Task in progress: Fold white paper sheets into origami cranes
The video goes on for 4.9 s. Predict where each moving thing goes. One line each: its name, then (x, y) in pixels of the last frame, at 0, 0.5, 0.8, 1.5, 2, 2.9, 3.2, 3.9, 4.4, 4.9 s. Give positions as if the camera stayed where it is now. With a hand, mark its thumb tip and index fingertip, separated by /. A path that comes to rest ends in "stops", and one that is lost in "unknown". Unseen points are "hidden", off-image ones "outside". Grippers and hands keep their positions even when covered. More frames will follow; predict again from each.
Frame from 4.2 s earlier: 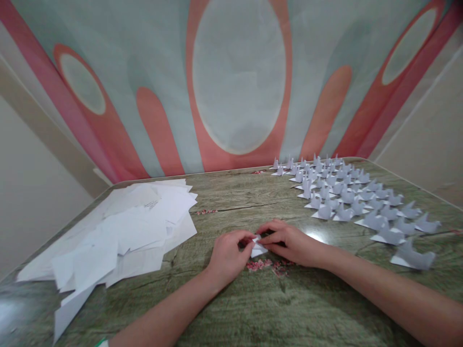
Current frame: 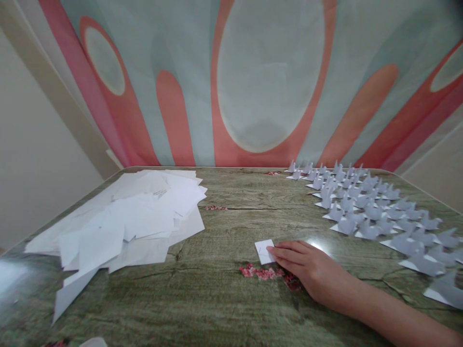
small folded white paper: (265, 252) (266, 251) (266, 251) (266, 249) (273, 244) (273, 240) (275, 242) (273, 240) stops
right hand: (291, 267)/(271, 259) (292, 267)/(270, 259) (291, 266)/(271, 258) (292, 265)/(273, 259) (283, 251)/(282, 252) (285, 243)/(281, 244) (285, 244)/(282, 245) (282, 248)/(282, 252) stops

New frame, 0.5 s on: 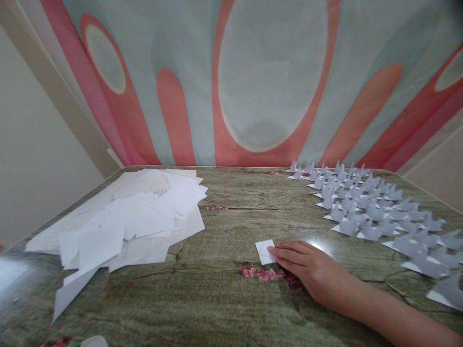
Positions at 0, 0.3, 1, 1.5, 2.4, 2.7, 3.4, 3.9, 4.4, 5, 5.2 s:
small folded white paper: (266, 252) (266, 252) (266, 250) (273, 245) (274, 240) (275, 242) (273, 240) stops
right hand: (292, 268)/(270, 259) (292, 267)/(271, 259) (292, 266)/(274, 260) (283, 252)/(282, 253) (286, 244)/(282, 245) (286, 245)/(283, 246) (282, 249)/(282, 253) stops

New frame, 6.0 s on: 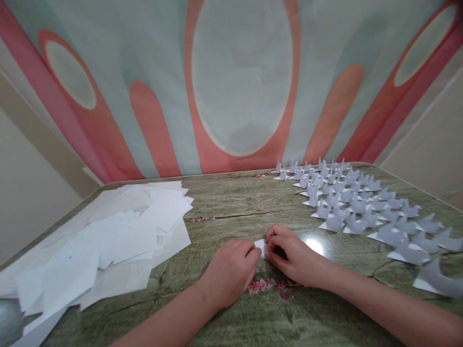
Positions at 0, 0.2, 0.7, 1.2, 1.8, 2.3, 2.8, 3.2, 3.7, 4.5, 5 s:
left hand: (256, 261)/(259, 258) (254, 264)/(256, 261) (260, 268)/(265, 258) (258, 270)/(262, 261) (259, 271)/(264, 259) (258, 272)/(264, 259) (257, 270)/(264, 256) (257, 269)/(263, 255) (253, 270)/(262, 255) (248, 266)/(254, 253) (259, 280)/(260, 261)
right hand: (271, 254)/(271, 259) (272, 253)/(271, 259) (271, 254)/(271, 257) (274, 255)/(271, 257) (286, 254)/(268, 256) (284, 268)/(264, 264) (279, 270)/(269, 268) (275, 270)/(271, 267) (275, 272)/(264, 262) (274, 266)/(270, 265) (273, 266)/(267, 267)

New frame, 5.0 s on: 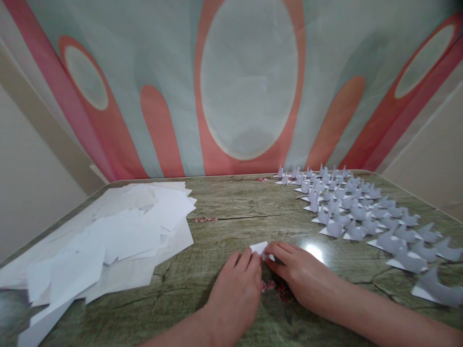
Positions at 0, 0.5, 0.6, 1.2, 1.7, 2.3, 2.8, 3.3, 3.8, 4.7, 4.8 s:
left hand: (260, 281)/(261, 263) (257, 275)/(262, 260) (256, 272)/(262, 258) (254, 258)/(263, 252) (253, 258)/(263, 254) (258, 267)/(264, 254) (256, 265)/(261, 265) (252, 263)/(254, 263) (269, 285)/(265, 259) stops
right hand: (274, 268)/(267, 269) (287, 256)/(263, 247) (285, 252)/(262, 242) (274, 260)/(266, 263) (269, 257)/(266, 259) (268, 253)/(267, 258) (269, 253)/(269, 257) (270, 253)/(271, 257) stops

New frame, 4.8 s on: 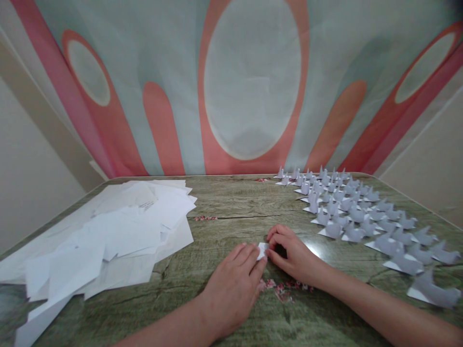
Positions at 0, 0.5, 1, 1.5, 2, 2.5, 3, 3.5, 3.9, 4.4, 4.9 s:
left hand: (268, 284)/(269, 259) (268, 287)/(268, 260) (269, 286)/(268, 260) (269, 285)/(269, 261) (268, 284)/(268, 261) (267, 282)/(269, 261) (264, 280)/(263, 261) (267, 289)/(263, 266) (263, 286)/(260, 272) (255, 272)/(260, 270) (258, 269)/(258, 263)
right hand: (272, 252)/(273, 255) (271, 251)/(272, 255) (271, 252)/(273, 254) (272, 252)/(274, 253) (271, 250)/(274, 253) (284, 266)/(263, 254) (281, 266)/(265, 253) (281, 265)/(265, 253) (277, 264)/(263, 253) (273, 253)/(264, 248) (265, 258)/(267, 249)

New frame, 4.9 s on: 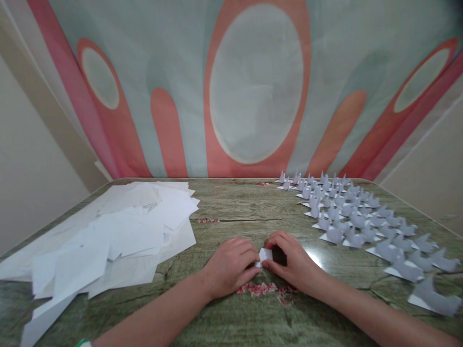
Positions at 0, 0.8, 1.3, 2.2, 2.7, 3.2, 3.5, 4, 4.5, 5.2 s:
left hand: (261, 271)/(260, 265) (258, 266)/(257, 267) (261, 265)/(256, 270) (265, 257)/(261, 262) (266, 257)/(264, 263) (266, 264)/(268, 266) (264, 259)/(264, 262) (259, 250)/(257, 252) (263, 256)/(261, 253) (259, 255)/(271, 247)
right hand: (267, 261)/(269, 252) (265, 264)/(266, 265) (268, 258)/(269, 264) (266, 263)/(268, 268) (269, 264)/(267, 262) (273, 268)/(267, 264) (273, 271)/(268, 260) (269, 257)/(270, 262) (269, 257)/(270, 265) (272, 249)/(270, 246)

